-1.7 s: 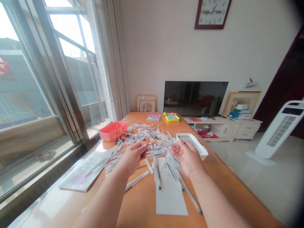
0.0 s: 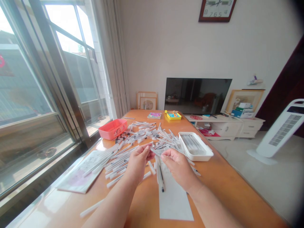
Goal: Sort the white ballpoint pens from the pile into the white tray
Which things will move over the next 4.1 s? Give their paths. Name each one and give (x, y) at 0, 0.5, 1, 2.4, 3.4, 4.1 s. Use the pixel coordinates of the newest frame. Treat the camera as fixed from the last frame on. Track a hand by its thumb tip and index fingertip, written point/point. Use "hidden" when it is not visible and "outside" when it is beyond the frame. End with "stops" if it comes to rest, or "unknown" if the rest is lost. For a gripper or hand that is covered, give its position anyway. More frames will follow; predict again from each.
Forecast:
white ballpoint pen: (158, 153) (157, 155) (158, 155) (174, 143) (192, 143) hidden
left hand: (152, 146)/(152, 145) (151, 147)/(151, 146) (151, 148)/(151, 146) (163, 154)/(163, 156) (151, 146)/(151, 150) (144, 143)/(143, 146)
right hand: (162, 155)/(162, 159) (161, 157)/(162, 161) (162, 157)/(163, 161) (172, 145)/(171, 149) (197, 142)/(197, 142) (186, 147)/(184, 148)

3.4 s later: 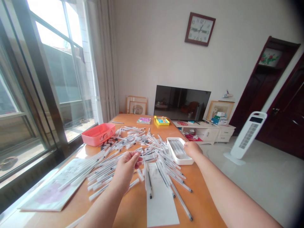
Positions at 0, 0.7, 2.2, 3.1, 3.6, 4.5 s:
white ballpoint pen: hidden hidden (157, 165) (167, 158) (170, 152) (176, 151)
left hand: (141, 152)/(140, 156) (134, 149)/(132, 153) (139, 168)/(138, 172) (143, 166)/(143, 168) (145, 172)/(141, 176) (145, 165)/(146, 168)
right hand: (184, 148)/(184, 147) (174, 153)/(172, 154) (158, 166)/(157, 169) (170, 153)/(169, 158) (172, 151)/(172, 157) (181, 150)/(180, 156)

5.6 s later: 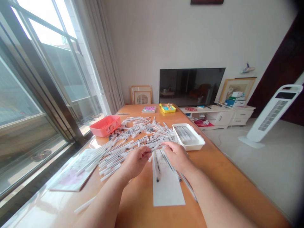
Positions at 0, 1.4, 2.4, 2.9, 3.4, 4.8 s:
white ballpoint pen: (159, 148) (164, 148) (164, 145) (164, 143) (160, 144) (152, 151)
left hand: (150, 154)/(152, 156) (137, 139)/(137, 139) (143, 144)/(145, 145) (145, 143)/(146, 143) (147, 139)/(146, 138) (149, 150)/(146, 148)
right hand: (167, 147)/(161, 143) (166, 143)/(167, 152) (166, 143)/(167, 150) (165, 143)/(167, 150) (163, 145)/(159, 146) (158, 155)/(151, 150)

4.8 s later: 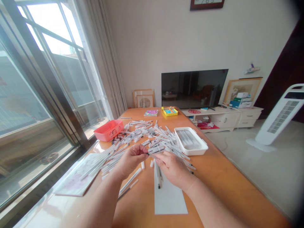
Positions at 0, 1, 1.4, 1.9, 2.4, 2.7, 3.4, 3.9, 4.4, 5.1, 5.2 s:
white ballpoint pen: (153, 156) (154, 159) (154, 160) (154, 160) (154, 159) (155, 159) (154, 160) (155, 162) (158, 169) (159, 170) (163, 166)
left hand: (149, 156)/(147, 154) (148, 153)/(148, 150) (150, 152)/(150, 157) (149, 152)/(148, 157) (149, 152)/(149, 155) (149, 151)/(148, 156) (149, 151)/(148, 156) (146, 149)/(149, 153) (148, 151)/(152, 156) (148, 151)/(153, 153) (148, 151)/(153, 153)
right hand: (159, 161)/(152, 156) (156, 162)/(159, 169) (156, 161)/(159, 169) (155, 161)/(157, 169) (156, 160)/(157, 169) (155, 160)/(157, 169) (155, 160)/(157, 169) (154, 158)/(154, 166) (154, 159)/(154, 167) (156, 159)/(154, 165) (160, 154)/(158, 159)

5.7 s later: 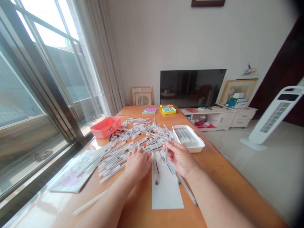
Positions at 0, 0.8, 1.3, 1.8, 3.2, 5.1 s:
white ballpoint pen: (167, 151) (168, 145) (158, 150) (151, 151) (153, 149) (186, 133)
left hand: (151, 160)/(150, 161) (153, 155)/(151, 156) (148, 149)/(149, 151) (142, 144)/(147, 147) (138, 142)/(142, 145) unknown
right hand: (167, 143)/(167, 146) (170, 142)/(174, 143) (165, 147)/(169, 148) (155, 156)/(154, 156) (169, 144)/(165, 146) (189, 132)/(190, 131)

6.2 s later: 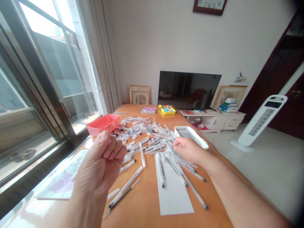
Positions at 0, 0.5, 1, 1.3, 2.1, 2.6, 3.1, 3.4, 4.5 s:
white ballpoint pen: hidden hidden (166, 143) (181, 144) (184, 139) (186, 136) (183, 137) (176, 141) (162, 151)
left hand: (100, 152)/(97, 162) (99, 133)/(118, 138) (123, 137)/(119, 137) (137, 143)/(137, 142) (149, 153)/(150, 155) (149, 150)/(150, 152) (153, 152)/(154, 154) (157, 153)/(156, 155) (156, 150)/(155, 154)
right hand: (176, 149)/(175, 151) (165, 152)/(165, 152) (168, 145)/(169, 147) (180, 144)/(180, 141) (184, 141)/(183, 140) (195, 134)/(196, 135) (192, 134)/(193, 135) (185, 138)/(185, 137) (170, 154)/(165, 154)

